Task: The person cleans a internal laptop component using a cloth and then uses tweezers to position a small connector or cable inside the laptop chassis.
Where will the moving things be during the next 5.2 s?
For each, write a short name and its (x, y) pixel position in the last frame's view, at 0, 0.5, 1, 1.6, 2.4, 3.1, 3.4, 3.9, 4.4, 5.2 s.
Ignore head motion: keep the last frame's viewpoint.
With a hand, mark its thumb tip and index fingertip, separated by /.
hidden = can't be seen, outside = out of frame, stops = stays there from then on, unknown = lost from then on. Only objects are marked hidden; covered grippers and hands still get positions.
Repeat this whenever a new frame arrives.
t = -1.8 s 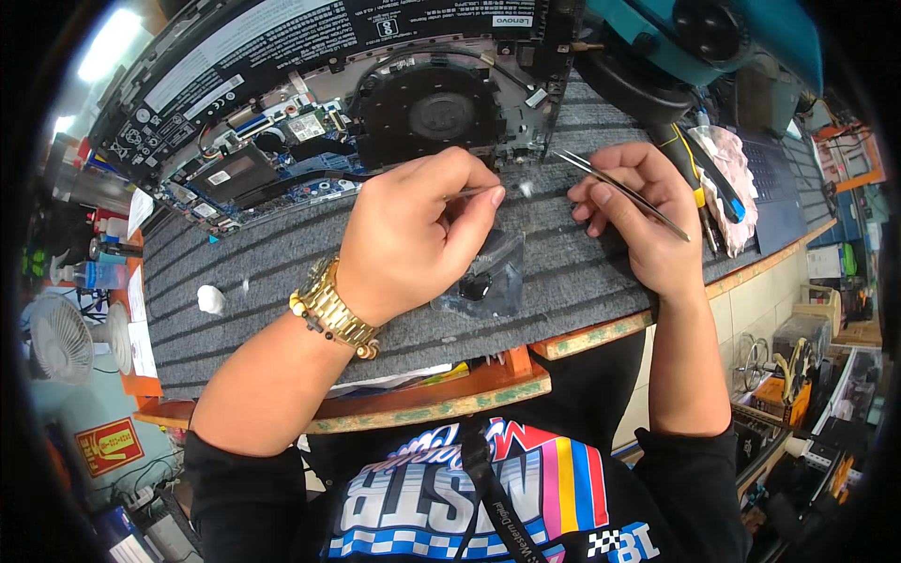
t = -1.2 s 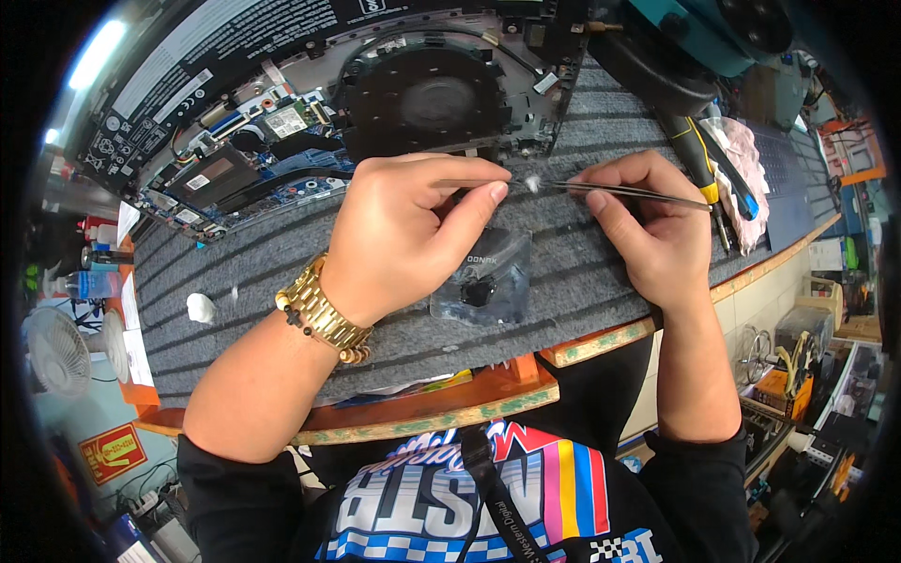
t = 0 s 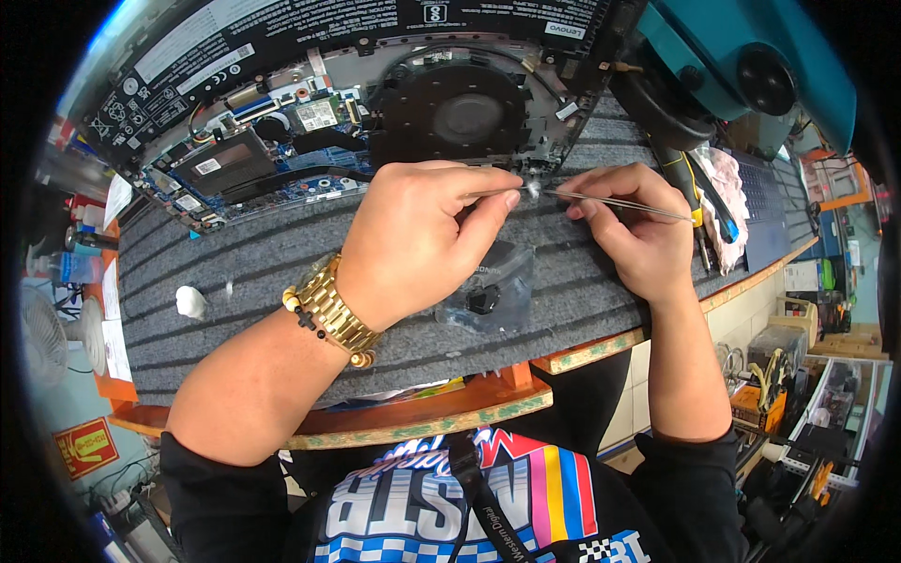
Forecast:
metal tweezers: (619, 203) (618, 208) (611, 204) (611, 202) (608, 201) (607, 204) (607, 200) (607, 199) (595, 222) (597, 221)
left hand: (507, 199)/(512, 179) (508, 211)/(519, 190) (510, 216)/(520, 198) (507, 211)/(516, 194) (506, 188)/(517, 165) (505, 197)/(515, 174) stops

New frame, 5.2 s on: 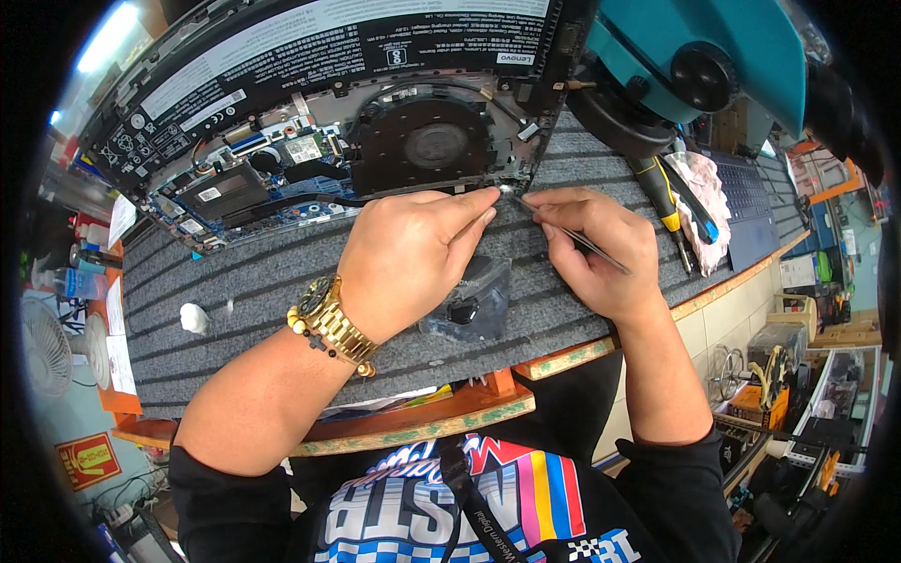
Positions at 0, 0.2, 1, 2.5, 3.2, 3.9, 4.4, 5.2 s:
metal tweezers: (572, 232) (570, 230) (572, 227) (573, 222) (574, 222) (569, 235) (560, 248) (563, 244)
right hand: (550, 228)/(550, 216) (546, 227)/(547, 214) (550, 225)/(551, 214) (554, 219)/(549, 208) (556, 219)/(550, 208) (549, 230)/(547, 216) (541, 244)/(544, 230) (542, 237)/(546, 224)

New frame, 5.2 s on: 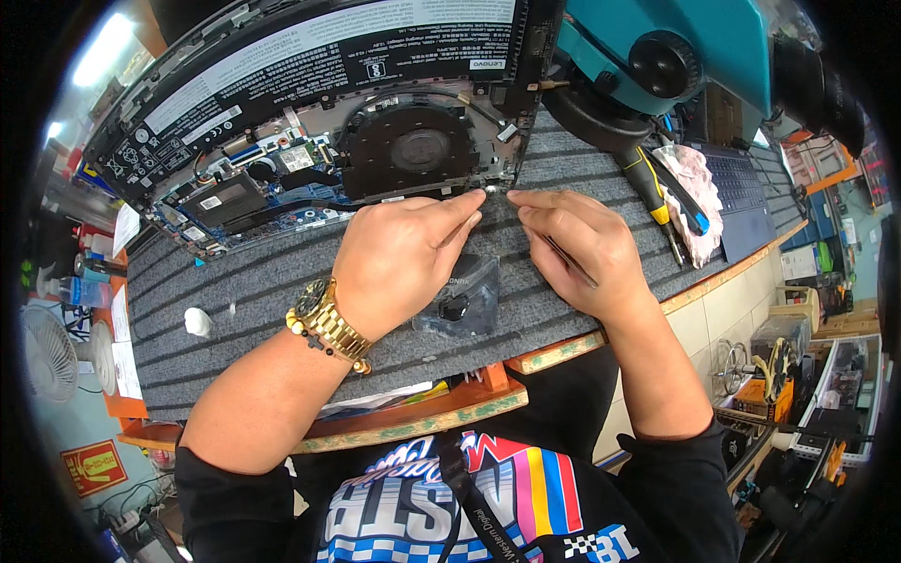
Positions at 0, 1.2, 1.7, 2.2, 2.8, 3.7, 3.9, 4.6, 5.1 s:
metal tweezers: (550, 241) (551, 231) (553, 226) (553, 226) (556, 224) (560, 218) (568, 213) (556, 228) (555, 227)
right hand: (530, 235)/(532, 222) (529, 224)/(530, 212) (535, 223)/(531, 211) (534, 223)/(533, 212) (535, 220)/(531, 209) (538, 217)/(532, 206) (543, 214)/(538, 206) (537, 221)/(538, 216) (535, 223)/(533, 213)

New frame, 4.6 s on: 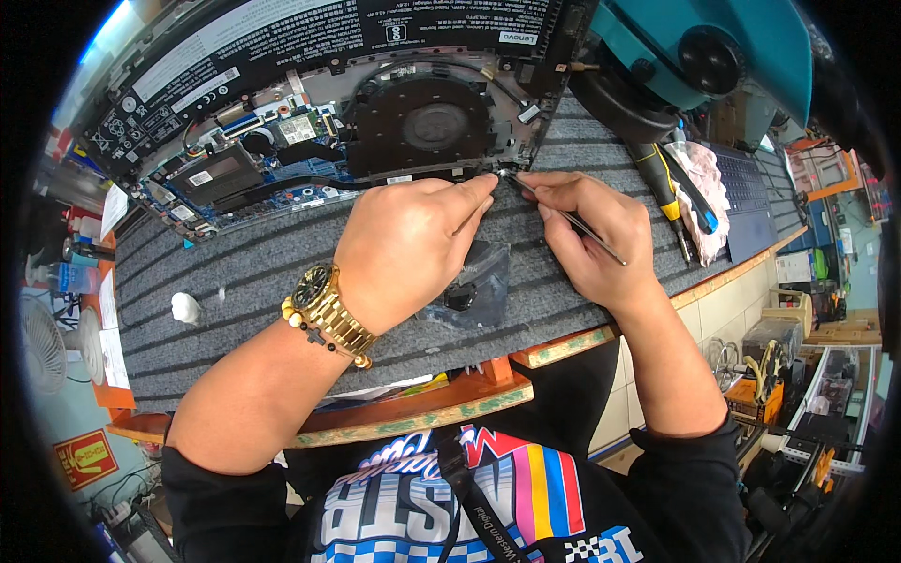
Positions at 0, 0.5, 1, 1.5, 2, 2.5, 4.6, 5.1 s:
metal tweezers: (569, 217) (568, 216) (565, 224) (556, 232) (557, 235) (560, 227) (560, 223) (556, 233)
right hand: (549, 208)/(551, 203) (546, 211)/(546, 200) (544, 215)/(544, 203) (537, 223)/(540, 208) stops

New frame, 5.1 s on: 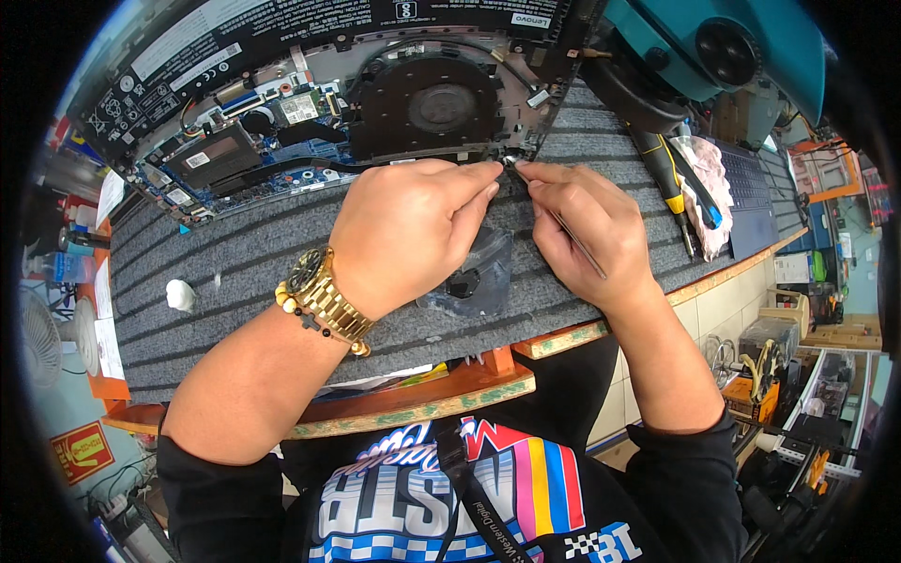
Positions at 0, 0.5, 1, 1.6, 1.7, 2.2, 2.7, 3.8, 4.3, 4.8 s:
metal tweezers: (562, 222) (557, 232) (563, 226) (568, 214) (569, 213) (571, 209) (572, 208) (579, 204) (582, 197) (584, 198)
right hand: (540, 207)/(543, 195) (529, 224)/(541, 204) (536, 215)/(544, 201) (544, 203)/(548, 194) (545, 203)/(549, 192) (548, 200)/(549, 189) (548, 200)/(549, 188) (553, 192)/(551, 181) stops

